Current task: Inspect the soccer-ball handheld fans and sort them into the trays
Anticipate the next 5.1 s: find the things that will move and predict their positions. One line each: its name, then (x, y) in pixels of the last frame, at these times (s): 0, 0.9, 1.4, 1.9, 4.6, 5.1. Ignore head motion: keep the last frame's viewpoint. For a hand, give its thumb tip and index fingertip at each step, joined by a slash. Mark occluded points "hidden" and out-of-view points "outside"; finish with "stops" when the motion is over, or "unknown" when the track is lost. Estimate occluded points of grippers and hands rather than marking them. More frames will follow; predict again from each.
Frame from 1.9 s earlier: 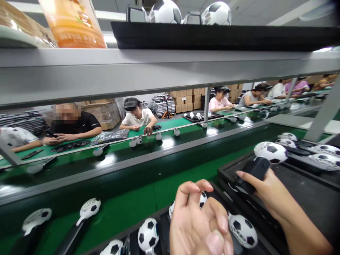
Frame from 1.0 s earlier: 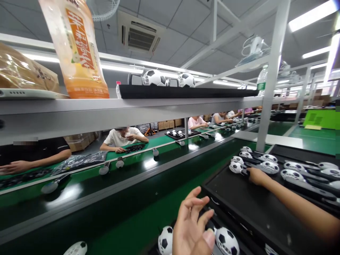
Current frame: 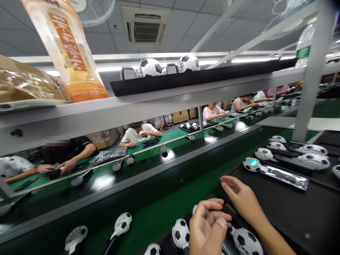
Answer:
soccer-ball handheld fan: (75, 242) (75, 242) (75, 242) hidden hidden (262, 171)
soccer-ball handheld fan: (117, 233) (117, 233) (137, 227) hidden outside hidden
left hand: (229, 220)/(223, 213) (200, 198)/(193, 188) (133, 227)/(129, 227) unknown
right hand: (224, 185)/(222, 181) (215, 197)/(211, 195) (218, 194)/(214, 192) (208, 195)/(203, 194) unknown

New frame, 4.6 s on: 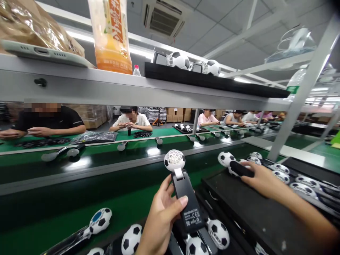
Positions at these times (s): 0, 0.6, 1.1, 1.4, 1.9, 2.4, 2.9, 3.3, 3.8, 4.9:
soccer-ball handheld fan: (183, 191) (192, 197) (197, 193) (187, 190) (189, 192) (196, 192) (229, 219) (240, 178) (241, 174) (241, 181)
soccer-ball handheld fan: (82, 234) (82, 234) (82, 234) (82, 234) (82, 234) (82, 234) (82, 234) (82, 234) (82, 234) (168, 182)
left hand: (188, 192)/(176, 173) (196, 197)/(185, 177) (198, 194)/(185, 178) (192, 192)/(180, 177) (194, 195)/(182, 177) (201, 197)/(188, 178) (233, 243)/(222, 211) (185, 187)/(186, 186) (184, 186)/(185, 186) (176, 196)/(169, 181)

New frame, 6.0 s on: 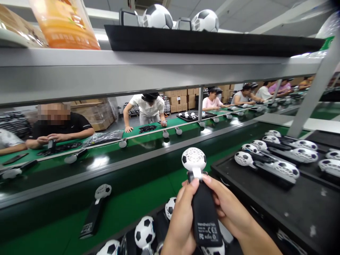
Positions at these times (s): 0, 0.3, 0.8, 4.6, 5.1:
soccer-ball handheld fan: (202, 198) (206, 200) (208, 202) (256, 180) (256, 180)
soccer-ball handheld fan: (96, 210) (96, 210) (96, 210) (157, 186) (177, 183)
left hand: (196, 178)/(201, 182) (211, 189)/(215, 190) (214, 192)/(215, 185) (247, 221)/(250, 224) unknown
right hand: (201, 175)/(196, 184) (204, 181)/(192, 183) (208, 189)/(200, 168) (162, 193)/(166, 191) unknown

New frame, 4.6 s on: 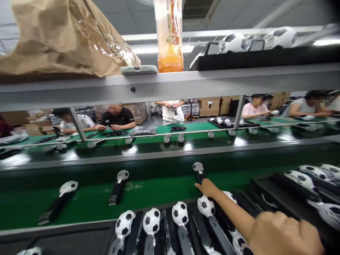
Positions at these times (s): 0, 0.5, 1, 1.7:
soccer-ball handheld fan: (200, 175) (221, 176) (248, 178) (238, 188)

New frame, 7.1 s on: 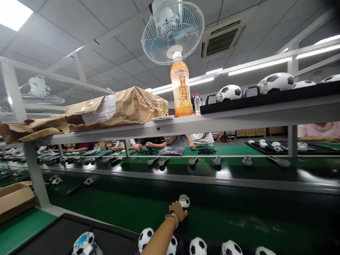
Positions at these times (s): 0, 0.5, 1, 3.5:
soccer-ball handheld fan: (181, 208) (223, 200) (245, 214) (257, 225)
left hand: (189, 202)/(185, 204) (216, 181)/(226, 191) (237, 205)/(245, 203) (251, 206)/(263, 210)

